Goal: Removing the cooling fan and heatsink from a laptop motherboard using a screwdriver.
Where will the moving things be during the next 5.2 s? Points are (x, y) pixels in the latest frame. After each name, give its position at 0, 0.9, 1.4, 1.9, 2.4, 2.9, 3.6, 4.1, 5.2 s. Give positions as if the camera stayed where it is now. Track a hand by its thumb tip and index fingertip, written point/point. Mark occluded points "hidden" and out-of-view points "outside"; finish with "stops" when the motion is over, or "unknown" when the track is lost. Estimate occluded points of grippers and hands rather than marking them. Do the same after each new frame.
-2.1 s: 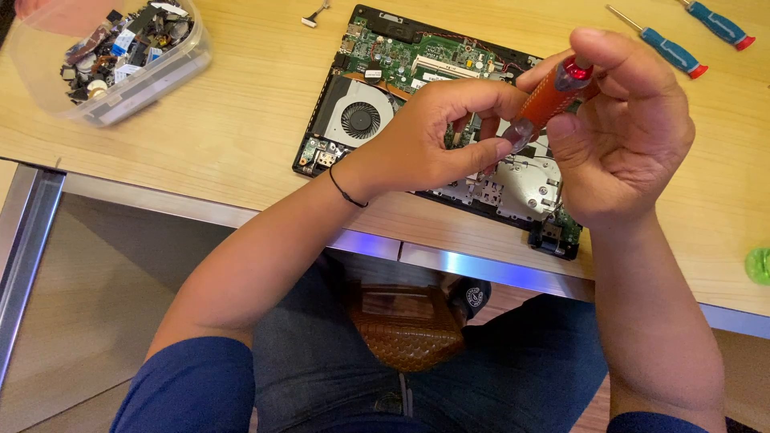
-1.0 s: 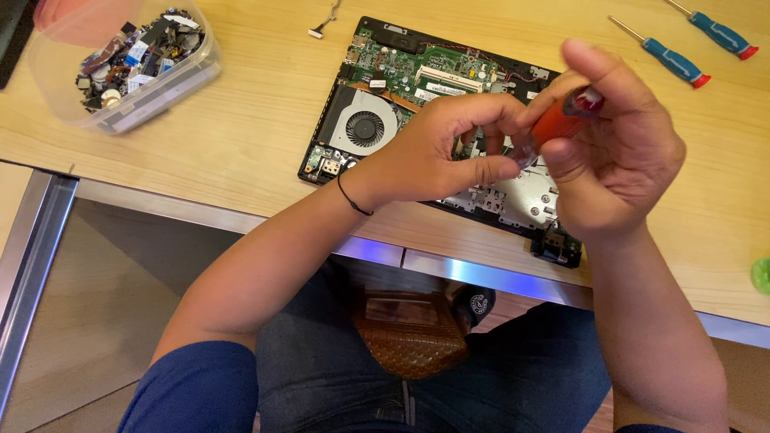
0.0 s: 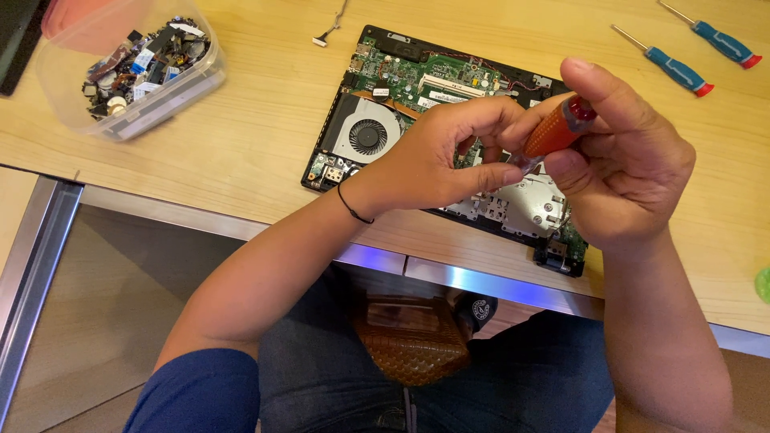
orange-handled screwdriver with red shaft: (549, 136) (463, 57) (479, 55) (503, 148) (496, 106) (490, 113) (461, 161) (462, 164) (449, 126)
small wireless card with white label: hidden (473, 184) (483, 167) (484, 160) (485, 151) (486, 143) (539, 96) (535, 97) (474, 145)
left hand: (523, 177)/(524, 153) (460, 89)/(461, 57) (470, 106)/(483, 68) (490, 168)/(490, 152) (486, 133)/(479, 125) (479, 142)/(465, 126) (423, 157)/(433, 161) (426, 162)/(424, 159) (461, 143)/(455, 136)
right hand: (552, 160)/(576, 69) (475, 206)/(483, 175) (493, 187)/(492, 157) (505, 174)/(493, 153) (500, 146)/(483, 137) (500, 131)/(492, 108) (561, 90)/(562, 97) (556, 91)/(558, 98) (489, 144)/(496, 146)

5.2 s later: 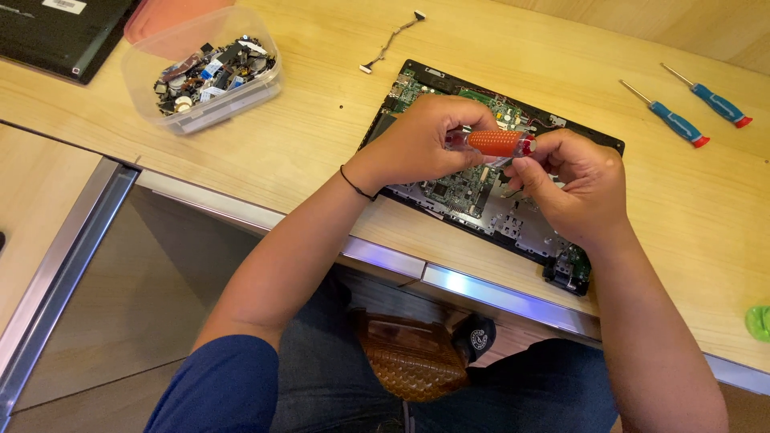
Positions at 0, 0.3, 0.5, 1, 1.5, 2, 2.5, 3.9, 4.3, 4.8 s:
orange-handled screwdriver with red shaft: (485, 142) (372, 40) (330, 52) (433, 72) (434, 71) (318, 57) (265, 96) (598, 126) (570, 137) (252, 238)
small wireless card with white label: (503, 161) (374, 72) (335, 88) (327, 87) stops
black coin battery with wire: hidden hidden hidden hidden hidden hidden (286, 104) (327, 44) stops
open laptop chassis with motherboard: (484, 176) (484, 176) (484, 176) (484, 176) (484, 176) (484, 176) (484, 176) (487, 168) (480, 173) (462, 173)
left hand: (493, 158)/(489, 150) (356, 70)/(352, 73) (313, 84)/(311, 87) (420, 95)/(410, 94) (419, 94)/(410, 94) (329, 73)/(326, 89) (287, 97)/(284, 98) (383, 168)/(412, 130) (372, 188)/(391, 160) (365, 199)/(374, 177)
right hand: (516, 162)/(522, 164) (521, 156)/(516, 137) (533, 146)/(527, 134) (531, 148)/(524, 140) (528, 151)/(516, 144) (521, 148)/(510, 143) (527, 160)/(514, 155) (612, 97)/(639, 59) (597, 118)/(652, 61) (430, 189)/(487, 132)

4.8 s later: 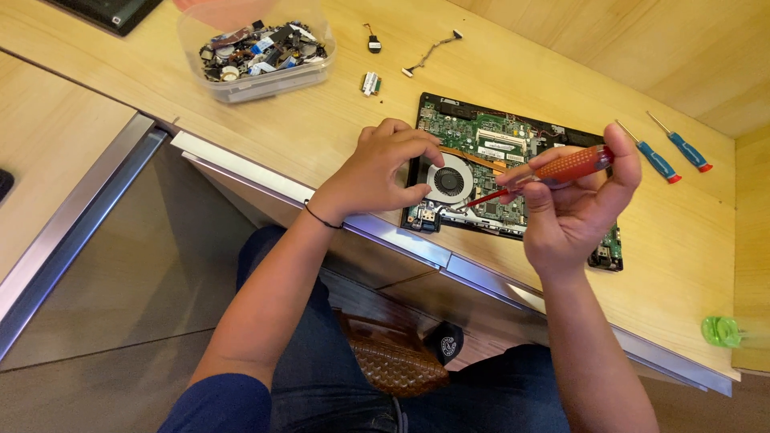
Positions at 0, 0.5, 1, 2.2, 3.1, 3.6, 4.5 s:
orange-handled screwdriver with red shaft: (547, 173) (647, 134) (639, 168) stops
small blue screwdriver with red cap: (653, 159) (653, 159) (653, 159) (605, 186) (477, 182) (449, 184) (457, 182)
open laptop chassis with motherboard: (515, 177) (525, 177) (539, 180) (503, 185) (476, 184) stops
left hand: (428, 190)/(441, 170) (426, 181)/(438, 170) (424, 175)/(438, 169) (420, 173)/(431, 168) (425, 178)/(434, 168) (424, 182)/(434, 172) (458, 190)/(454, 188)
right hand: (534, 178)/(602, 134) (646, 130)/(667, 138) (674, 168)/(672, 154) (644, 178)/(653, 158) (491, 181)/(502, 152) (503, 188)/(453, 189) (512, 190)/(472, 180)

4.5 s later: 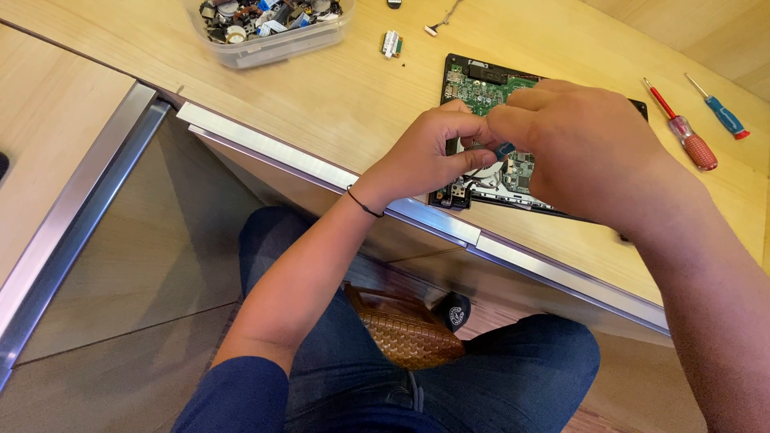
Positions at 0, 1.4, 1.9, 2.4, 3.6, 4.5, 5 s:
small blue screwdriver with red cap: (502, 150) (506, 146) (519, 147) (516, 152) (569, 114) (551, 109) (539, 111)
left hand: (494, 159)/(489, 157) (500, 162)/(487, 152) (474, 146)/(489, 146) (470, 153)/(488, 156) (408, 113)/(408, 105) (347, 91)/(360, 89) (353, 89)/(363, 89)
right hand: (555, 158)/(510, 148) (535, 153)/(485, 144) (550, 151)/(514, 147) (546, 155)/(515, 151) (590, 121)/(570, 112) (568, 109)/(555, 105) (562, 110)/(541, 109)

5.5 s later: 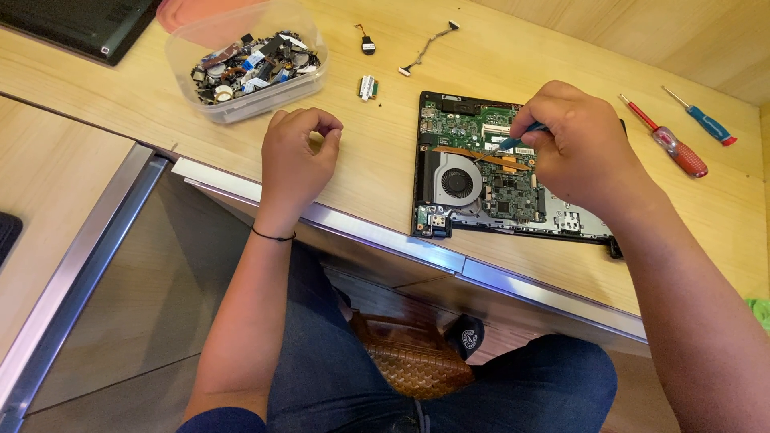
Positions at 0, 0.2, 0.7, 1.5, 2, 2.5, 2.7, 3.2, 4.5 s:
small blue screwdriver with red cap: (515, 140) (516, 141) (511, 142) (512, 141) hidden hidden hidden (513, 114) (484, 97)
clear plastic container of parts: (248, 64) (248, 64) (248, 64) (248, 64) (248, 64) (248, 64) (248, 64) (248, 64) (751, 249)
left hand: (334, 133)/(339, 132) (335, 134)/(340, 134) (359, 143)/(366, 138) (487, 136)/(497, 132) (500, 149)/(499, 148) (495, 148)/(476, 135) (505, 141)/(487, 137) (500, 128)/(502, 129) (489, 126)/(493, 123)
right hand: (536, 136)/(517, 139) (539, 137)/(521, 138) (534, 136)/(514, 139) (517, 123)/(526, 132) (499, 136)/(504, 135) (490, 118)/(511, 111) (530, 143)/(500, 128) (393, 115)/(362, 99) (706, 301)/(703, 297)

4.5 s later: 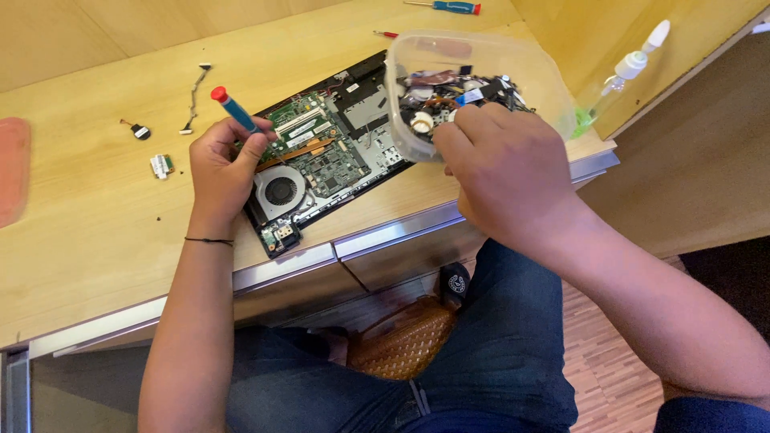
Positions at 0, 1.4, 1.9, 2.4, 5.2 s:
orange-handled screwdriver with red shaft: (421, 42) (421, 42) (421, 42) (421, 42) (345, 57)
small blue screwdriver with red cap: (239, 114) (269, 123) (271, 126) (274, 129) (193, 96)
clear plastic container of parts: (475, 99) (500, 89) (500, 89) (500, 89) hidden
left hand: (264, 133)/(267, 128) (283, 144)/(272, 139) (274, 139)/(278, 142) (271, 152)/(266, 146) (201, 114)/(213, 102)
right hand: (477, 157)/(465, 158) (267, 120)/(236, 62) (266, 125)/(281, 115) (261, 144)/(278, 124) (348, 89)/(327, 57)

